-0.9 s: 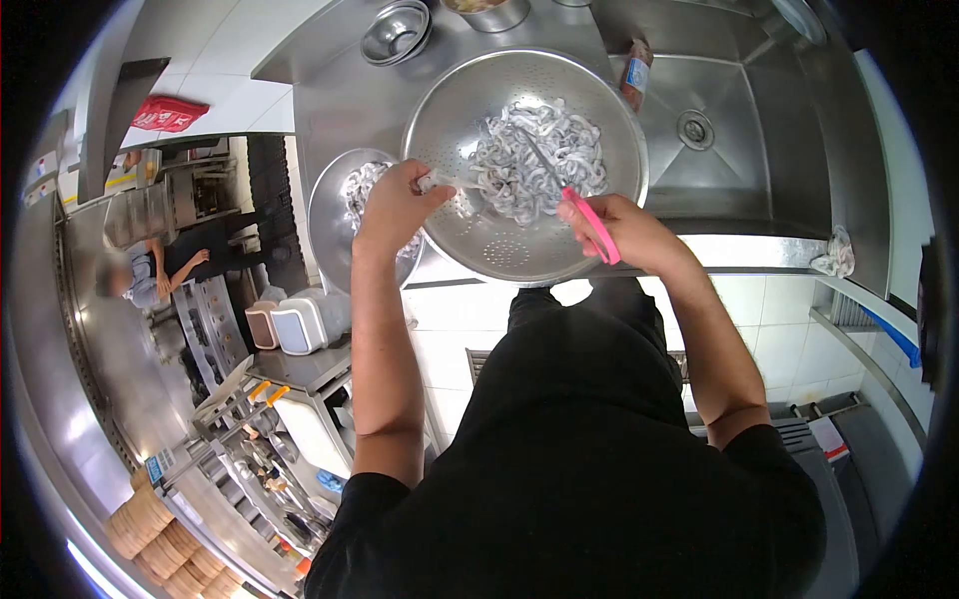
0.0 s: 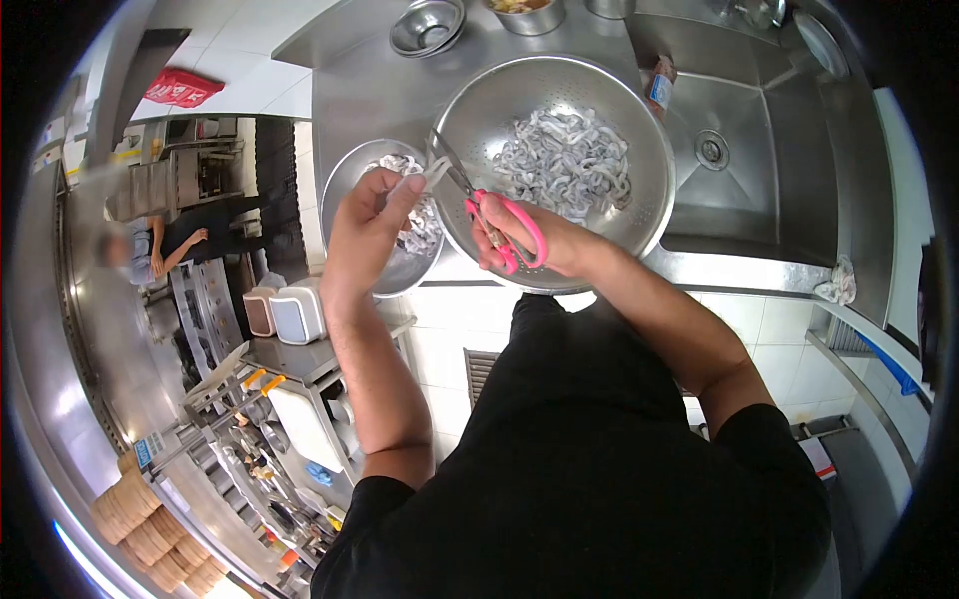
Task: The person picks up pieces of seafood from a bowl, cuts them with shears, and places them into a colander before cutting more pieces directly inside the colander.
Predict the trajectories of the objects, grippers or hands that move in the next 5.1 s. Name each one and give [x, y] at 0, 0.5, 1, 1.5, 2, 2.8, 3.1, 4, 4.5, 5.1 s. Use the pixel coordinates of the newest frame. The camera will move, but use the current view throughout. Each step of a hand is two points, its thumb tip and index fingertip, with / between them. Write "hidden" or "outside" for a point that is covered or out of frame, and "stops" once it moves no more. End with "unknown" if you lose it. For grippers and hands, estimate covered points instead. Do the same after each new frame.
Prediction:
pink-handled kitchen shears: [475, 199] [402, 213] [358, 220] [370, 205] [384, 255] [404, 256] [416, 271] [422, 257] [424, 264] [418, 268]
pale gray seafood piece: [430, 177] [381, 202] [351, 213] [359, 216] [353, 234] [361, 236] [367, 246] [375, 243] [377, 245] [379, 252]
left hand: [416, 183]/[414, 192] [373, 197]/[375, 165] [349, 212]/[362, 214] [365, 222]/[369, 224] [357, 241]/[328, 211] [353, 243]/[330, 221] [349, 236]/[343, 231] [368, 237]/[364, 231] [375, 243]/[362, 237] [382, 252]/[369, 247]
right hand: [489, 194]/[489, 250] [406, 208]/[439, 257] [356, 206]/[394, 249] [365, 184]/[389, 225] [376, 264]/[434, 286] [395, 270]/[447, 288] [411, 293]/[453, 307] [412, 273]/[461, 295] [415, 290]/[459, 301] [411, 296]/[461, 297]

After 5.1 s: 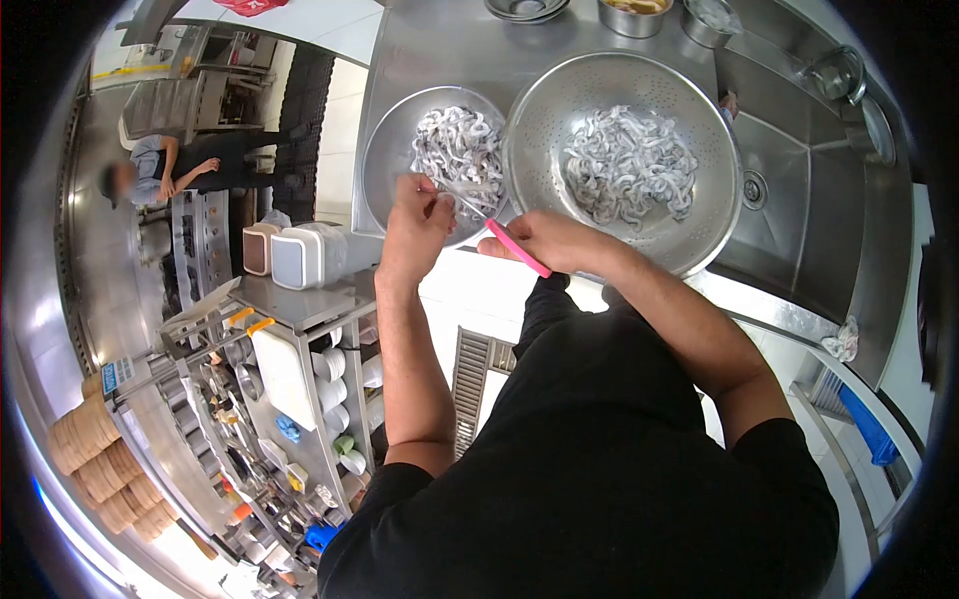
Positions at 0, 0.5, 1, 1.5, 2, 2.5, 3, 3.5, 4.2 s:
pink-handled kitchen shears: [489, 223] [460, 213] [444, 204] [484, 176] [743, 174] [744, 201] [762, 202] [742, 206] [723, 210]
pale gray seafood piece: [444, 198] [430, 201] [425, 204] hidden hidden hidden hidden hidden hidden
pale gray seafood piece: hidden hidden hidden hidden hidden [584, 168] [596, 165] [585, 146] [591, 163]
left hand: [447, 198]/[433, 190] [418, 191]/[405, 185] [413, 195]/[400, 188] [418, 196]/[412, 173] [518, 163]/[517, 152] [594, 207]/[591, 198] [596, 174]/[602, 155] [567, 163]/[575, 112] [580, 173]/[582, 156]
right hand: [479, 250]/[522, 265] [449, 243]/[502, 247] [437, 230]/[490, 234] [473, 194]/[533, 219] [743, 178]/[731, 220] [745, 206]/[732, 247] [760, 210]/[745, 244] [737, 213]/[725, 246] [718, 221]/[711, 255]

